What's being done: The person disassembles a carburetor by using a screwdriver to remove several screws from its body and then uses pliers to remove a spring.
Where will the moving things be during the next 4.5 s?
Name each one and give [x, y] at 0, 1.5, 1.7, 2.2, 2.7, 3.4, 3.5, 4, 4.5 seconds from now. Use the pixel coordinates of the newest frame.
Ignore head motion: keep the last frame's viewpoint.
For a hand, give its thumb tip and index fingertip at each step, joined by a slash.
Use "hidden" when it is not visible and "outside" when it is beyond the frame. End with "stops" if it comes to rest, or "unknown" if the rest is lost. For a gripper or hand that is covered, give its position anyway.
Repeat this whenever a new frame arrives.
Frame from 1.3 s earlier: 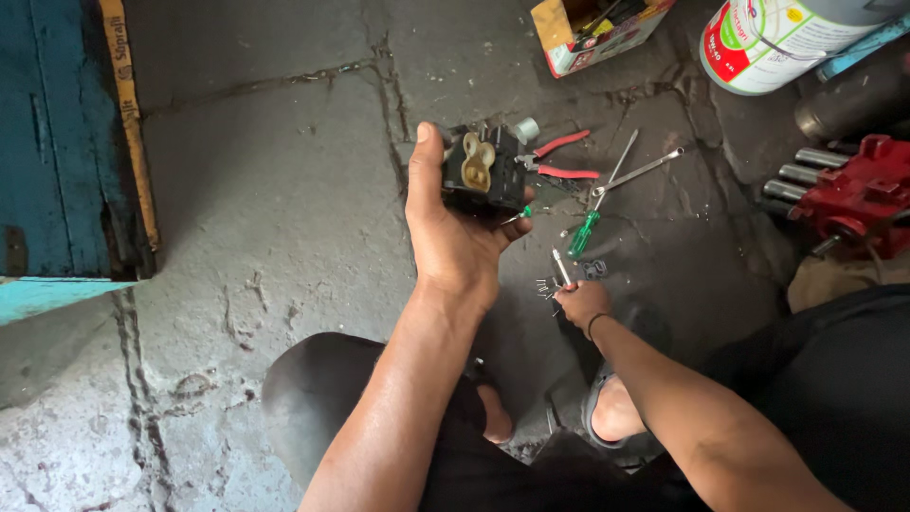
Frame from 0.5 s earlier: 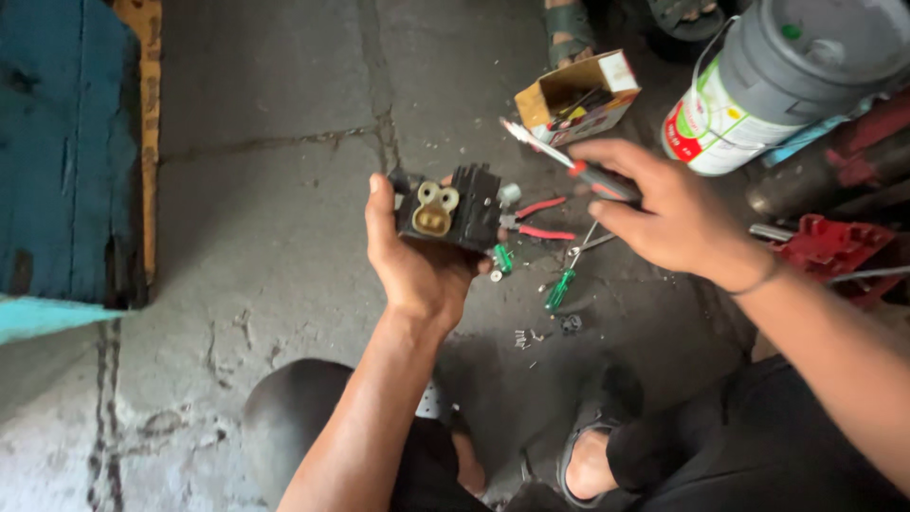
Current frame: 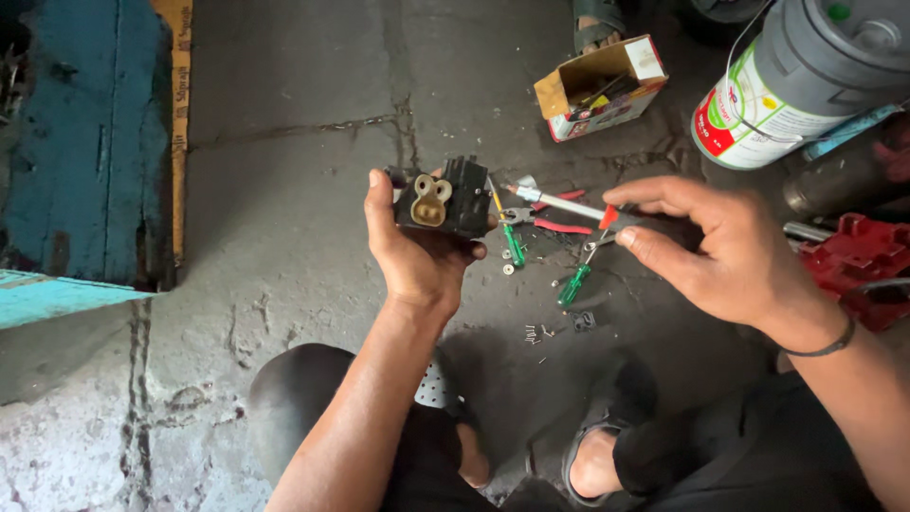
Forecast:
black carburetor body: [442, 201] [441, 201] [444, 200] [457, 203] [460, 204] [453, 207] [453, 208] [444, 197] [457, 205]
screwdriver with grey and red handle: [606, 216] [590, 223] [591, 223] [593, 229] [590, 246] [592, 244] [591, 243] [592, 222] [588, 231]
left hand: [370, 177]/[448, 175] [369, 179]/[448, 177] [379, 179]/[450, 175] [409, 183]/[458, 167] [427, 205]/[460, 160] [426, 217]/[453, 157] [435, 210]/[454, 166] [383, 181]/[445, 157] [420, 190]/[454, 162]
right hand: [627, 239]/[619, 194] [610, 243]/[599, 203] [609, 243]/[599, 205] [609, 239]/[596, 214] [608, 246]/[574, 249] [603, 254]/[574, 234] [597, 255]/[573, 232] [669, 213]/[595, 209] [608, 259]/[583, 214]

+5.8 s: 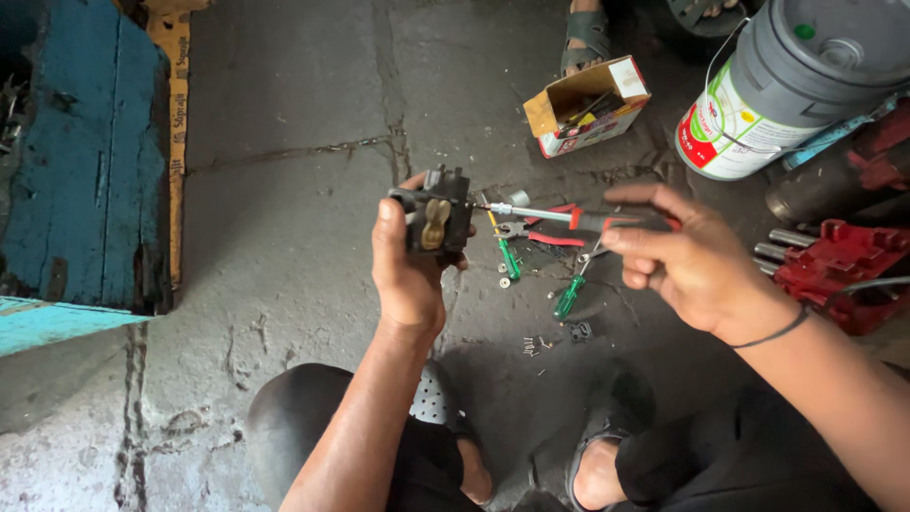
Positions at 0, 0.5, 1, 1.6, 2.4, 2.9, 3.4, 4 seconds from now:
left hand: [382, 207]/[431, 175] [383, 205]/[425, 175] [409, 225]/[428, 175] [395, 210]/[435, 182] [375, 205]/[426, 183] [397, 210]/[432, 182] [386, 208]/[430, 180] [384, 209]/[426, 182]
right hand: [617, 234]/[611, 209] [603, 241]/[604, 212] [637, 210]/[601, 245] [614, 235]/[632, 185] [624, 229]/[623, 207] [613, 225]/[621, 203] [632, 219]/[631, 234] [632, 217]/[618, 231]

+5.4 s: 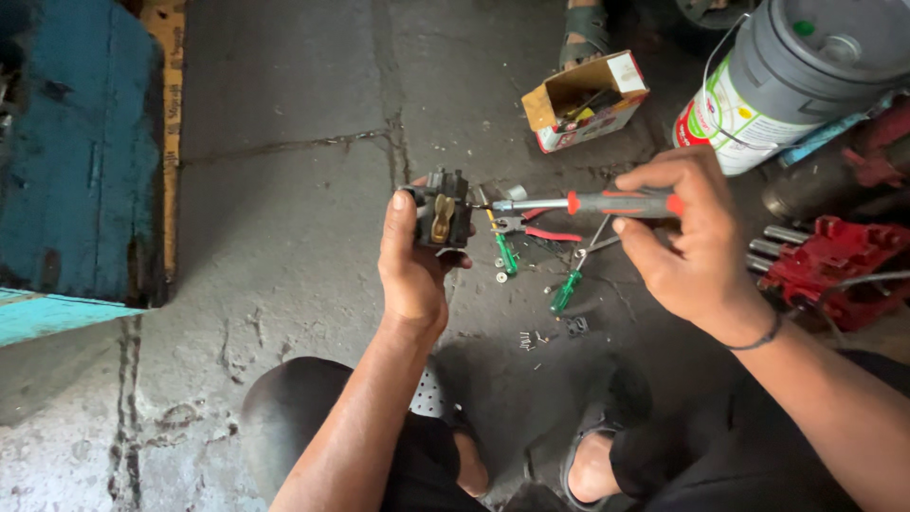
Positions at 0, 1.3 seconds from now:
right hand: [621, 219]/[636, 186] [620, 209]/[613, 212]

